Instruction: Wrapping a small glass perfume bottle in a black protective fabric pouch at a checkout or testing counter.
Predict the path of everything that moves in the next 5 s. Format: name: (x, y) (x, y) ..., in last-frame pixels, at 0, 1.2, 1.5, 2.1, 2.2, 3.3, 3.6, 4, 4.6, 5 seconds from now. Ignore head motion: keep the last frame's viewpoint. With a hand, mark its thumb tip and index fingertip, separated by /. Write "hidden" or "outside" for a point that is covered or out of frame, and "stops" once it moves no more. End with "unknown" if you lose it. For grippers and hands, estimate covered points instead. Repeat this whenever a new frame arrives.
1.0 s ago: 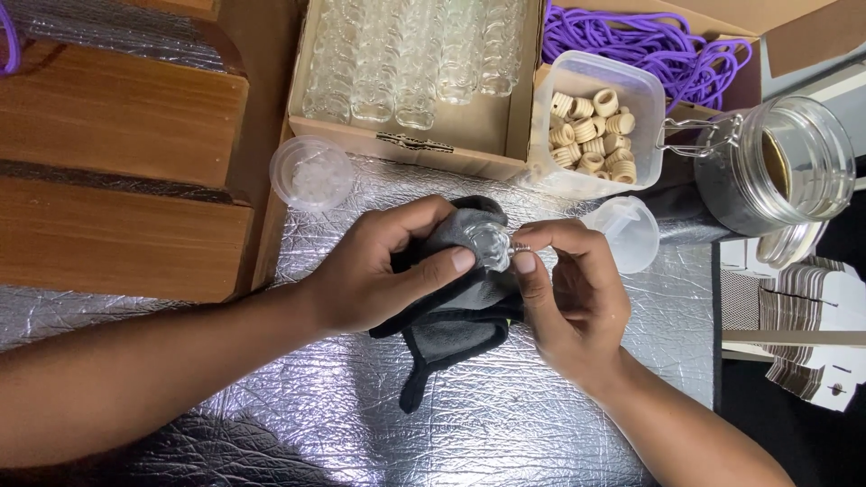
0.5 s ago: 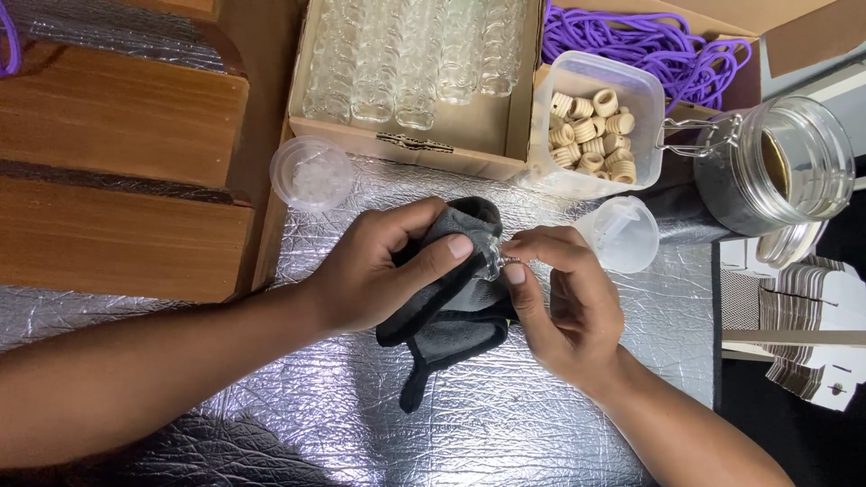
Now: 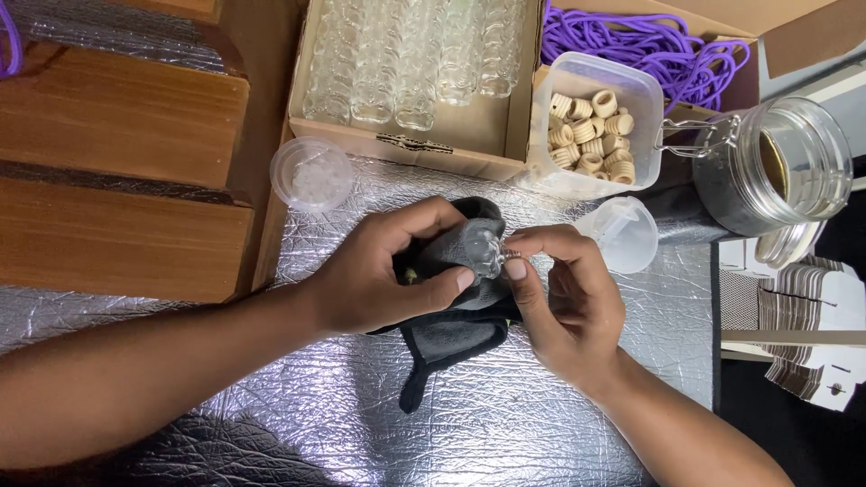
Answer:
small clear glass bottle: (487, 253) (481, 270) (485, 262) (482, 270) (484, 263) (491, 254) (488, 262) (486, 271) (484, 268) (477, 276)
left hand: (469, 275)/(474, 255) (469, 256)/(469, 262) (470, 264)/(473, 256) (469, 249)/(472, 258) (465, 243)/(470, 258) (474, 262)/(488, 243) (477, 285)/(491, 248) (467, 269)/(495, 247) (466, 274)/(496, 240) (466, 260)/(485, 261)
right hand: (516, 262)/(515, 241) (497, 280)/(492, 268) (504, 270)/(500, 252) (501, 274)/(496, 253) (501, 267)/(497, 243) (522, 265)/(522, 249) (506, 271)/(505, 264) (495, 277)/(496, 284) (492, 278)/(497, 301) (483, 310)/(500, 318)

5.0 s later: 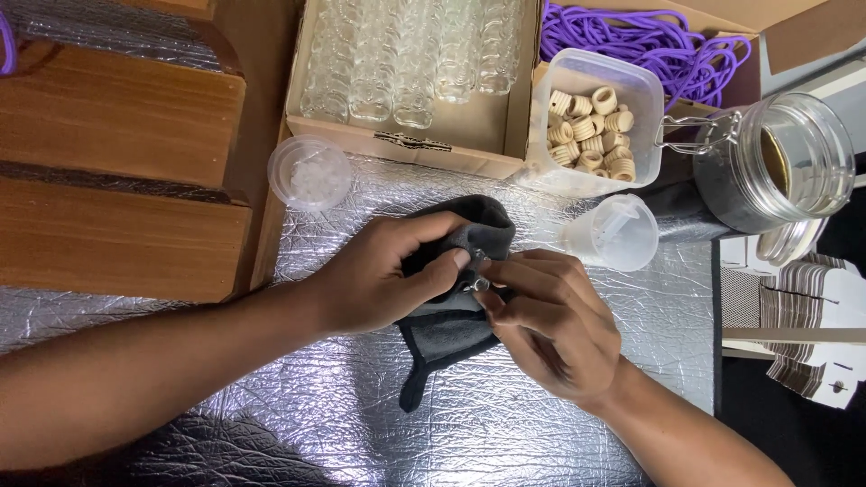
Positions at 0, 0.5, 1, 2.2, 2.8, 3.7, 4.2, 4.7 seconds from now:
small clear glass bottle: (476, 273) (483, 269) (482, 269) (487, 259) (491, 252) stops
left hand: (465, 257)/(484, 258) (472, 278)/(493, 248) (471, 288)/(489, 247) (470, 275)/(487, 246) (470, 274)/(488, 247) (463, 260)/(485, 230) (468, 270)/(485, 242) (472, 277)/(485, 242)
right hand: (482, 307)/(499, 316) (489, 298)/(506, 296) (494, 282)/(501, 258) (506, 276)/(509, 255) (517, 265)/(516, 244) (524, 257)/(525, 237) (511, 272)/(515, 251) (516, 266)/(519, 246)

